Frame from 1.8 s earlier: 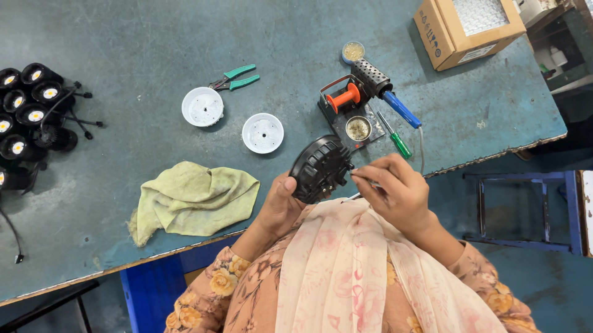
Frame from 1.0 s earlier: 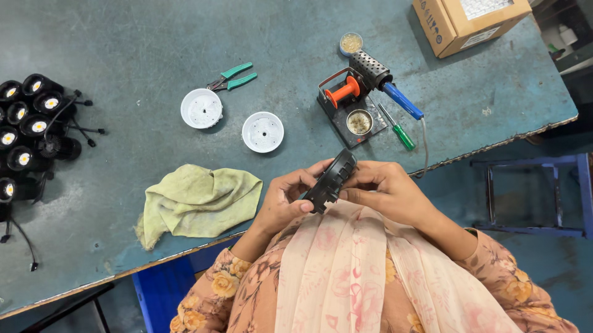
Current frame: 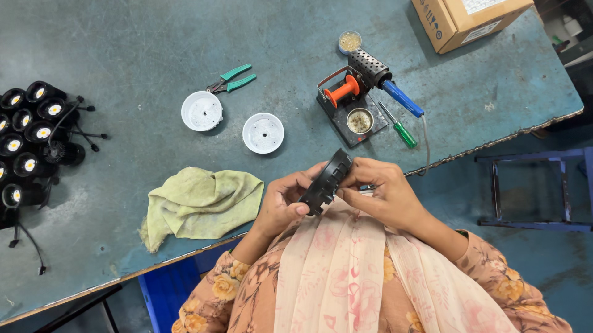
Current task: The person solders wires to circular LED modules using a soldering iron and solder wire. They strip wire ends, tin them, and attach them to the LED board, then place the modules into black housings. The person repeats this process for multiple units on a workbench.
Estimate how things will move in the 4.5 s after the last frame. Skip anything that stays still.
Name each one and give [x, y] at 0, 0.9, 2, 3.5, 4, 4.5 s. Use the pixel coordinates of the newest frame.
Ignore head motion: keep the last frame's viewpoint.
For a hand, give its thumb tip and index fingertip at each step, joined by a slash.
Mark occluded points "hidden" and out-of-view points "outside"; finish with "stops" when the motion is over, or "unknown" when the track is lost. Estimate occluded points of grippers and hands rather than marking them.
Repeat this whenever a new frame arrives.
round black LED module: [326, 182] [326, 181] [292, 165] [278, 153] [299, 150] [302, 149]
white wire with orange connector: [367, 188] [366, 191] [337, 183] [373, 191] stops
left hand: [305, 208]/[313, 197] [310, 214]/[314, 198] [281, 173]/[309, 163] [299, 173]/[287, 165] [318, 182]/[305, 164] [346, 170]/[344, 166]
right hand: [343, 194]/[343, 191] [343, 191]/[346, 187] [344, 180]/[343, 171] [391, 170]/[389, 165] [390, 177]/[389, 168] [393, 178]/[392, 172]

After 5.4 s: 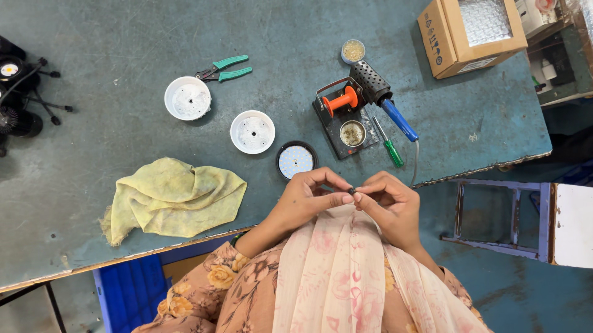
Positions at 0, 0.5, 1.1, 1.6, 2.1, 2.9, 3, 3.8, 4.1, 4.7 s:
white wire with orange connector: hidden hidden [346, 198] [344, 197] [345, 200] [348, 202] [350, 202] [352, 210] [349, 198] [348, 197]
small black rubber grommet: [351, 191] [348, 189] hidden hidden hidden hidden hidden hidden [311, 180] [323, 190]
left hand: [347, 199]/[345, 191] [341, 196]/[343, 187] [340, 203]/[342, 194] [340, 203]/[334, 194] [338, 204]/[342, 195] [338, 210]/[346, 188] [342, 213]/[351, 193] [342, 201]/[344, 194] [305, 178]/[317, 165] [331, 191]/[336, 190]
right hand: [358, 198]/[359, 193] [355, 199]/[354, 194] [354, 197]/[349, 198] [349, 199]/[347, 201] [347, 205]/[346, 207] [357, 203]/[353, 205] [356, 204]/[352, 206] [359, 203]/[356, 206] [358, 199]/[356, 198] [353, 203]/[354, 200]

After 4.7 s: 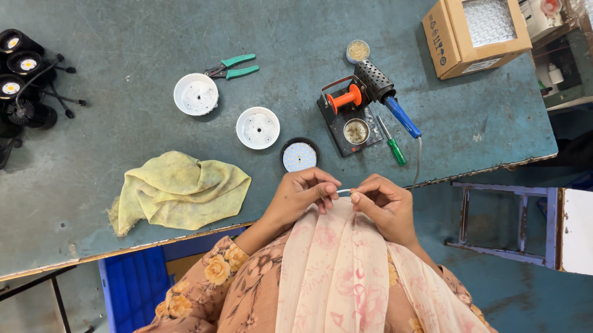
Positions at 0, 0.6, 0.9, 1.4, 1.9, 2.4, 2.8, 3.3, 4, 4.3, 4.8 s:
white wire with orange connector: [350, 191] [350, 183] [358, 169] [360, 161] [365, 165] [362, 165] [365, 166] [370, 170] [370, 184] [367, 192] [373, 217]
small black rubber grommet: [326, 184] [340, 194] [342, 194] [343, 194] [344, 195] [346, 195] [348, 195] [347, 196] [349, 200] [349, 202] [345, 197]
left hand: [334, 184]/[338, 184] [333, 191]/[339, 191] [334, 197]/[342, 189] [336, 191]/[347, 193] [337, 192]/[349, 195] [340, 196]/[343, 193] [342, 197]/[343, 192] [342, 198]/[345, 193] [343, 202]/[347, 197] [342, 206]/[346, 199] [343, 208]/[351, 197]

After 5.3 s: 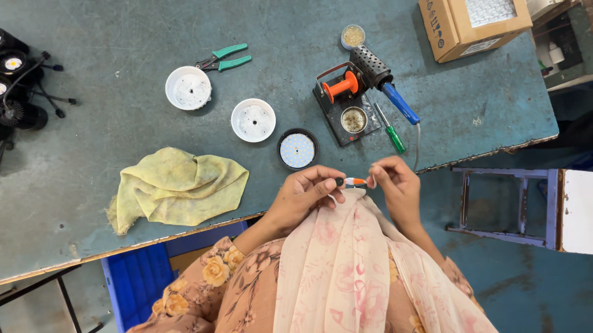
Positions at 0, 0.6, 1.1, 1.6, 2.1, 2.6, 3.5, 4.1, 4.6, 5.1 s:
white wire with orange connector: [354, 181] [318, 138] stops
small black rubber grommet: [339, 182] [327, 175] [325, 167] [335, 176] [337, 183] hidden hidden hidden hidden [331, 200]
green-handled screwdriver: [390, 130] [390, 130] [384, 147] [379, 192] [373, 194] [371, 203] [351, 201] [342, 196] [338, 203] [334, 199]
left hand: [332, 182]/[343, 179] [317, 175]/[328, 171] [318, 167]/[329, 163] [329, 174]/[340, 174] [331, 182]/[340, 180] [333, 195]/[341, 185] [332, 204]/[341, 196] [330, 197]/[335, 193] [327, 202]/[333, 194] [324, 200]/[328, 195]
right hand: [374, 168]/[373, 168] [369, 142]/[374, 129] [388, 153]/[389, 142] [379, 207]/[382, 192] [378, 212]/[379, 197] [370, 217]/[370, 203] [356, 214]/[355, 205] [348, 208]/[350, 200] [341, 205]/[344, 219] [335, 204]/[336, 208]

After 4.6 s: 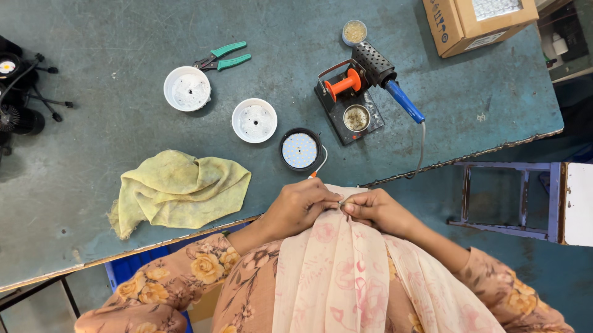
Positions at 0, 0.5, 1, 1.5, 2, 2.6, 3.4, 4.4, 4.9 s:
small black rubber grommet: hidden [336, 201] [343, 204] [359, 193] [363, 193] [363, 187] [347, 195] [325, 183] hidden
green-handled screwdriver: [344, 205] [340, 202] hidden hidden hidden [378, 196] [369, 199] [390, 133] [398, 141]
left hand: [332, 204]/[338, 196] [329, 202]/[332, 196] [335, 207]/[340, 192] [318, 181]/[333, 169] [327, 194]/[339, 173] [329, 197]/[332, 172] [343, 202]/[347, 189] [318, 188]/[323, 179] [297, 170]/[299, 160]
right hand: [345, 206]/[349, 219] [340, 205]/[341, 209] [345, 207]/[339, 218] [363, 198]/[349, 206] [367, 199]/[359, 211] [367, 194]/[358, 195] [355, 198]/[350, 193] [390, 138]/[391, 122] [325, 147]/[325, 134]

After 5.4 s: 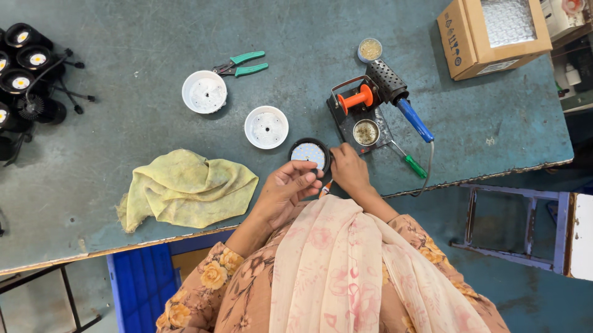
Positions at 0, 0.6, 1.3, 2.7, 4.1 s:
white wire with orange connector: [326, 188] [356, 174] [346, 193] [343, 206] [337, 211]
small black rubber grommet: hidden [333, 183] [339, 188] hidden [337, 206]
left hand: [310, 176]/[314, 168] [323, 183]/[333, 177] [337, 195]/[339, 186] [328, 199]/[332, 198] [329, 210]/[333, 201]
right hand: [332, 157]/[331, 147] [366, 174]/[357, 170] [353, 191]/[353, 182] [358, 198]/[361, 193] [340, 205]/[349, 203]

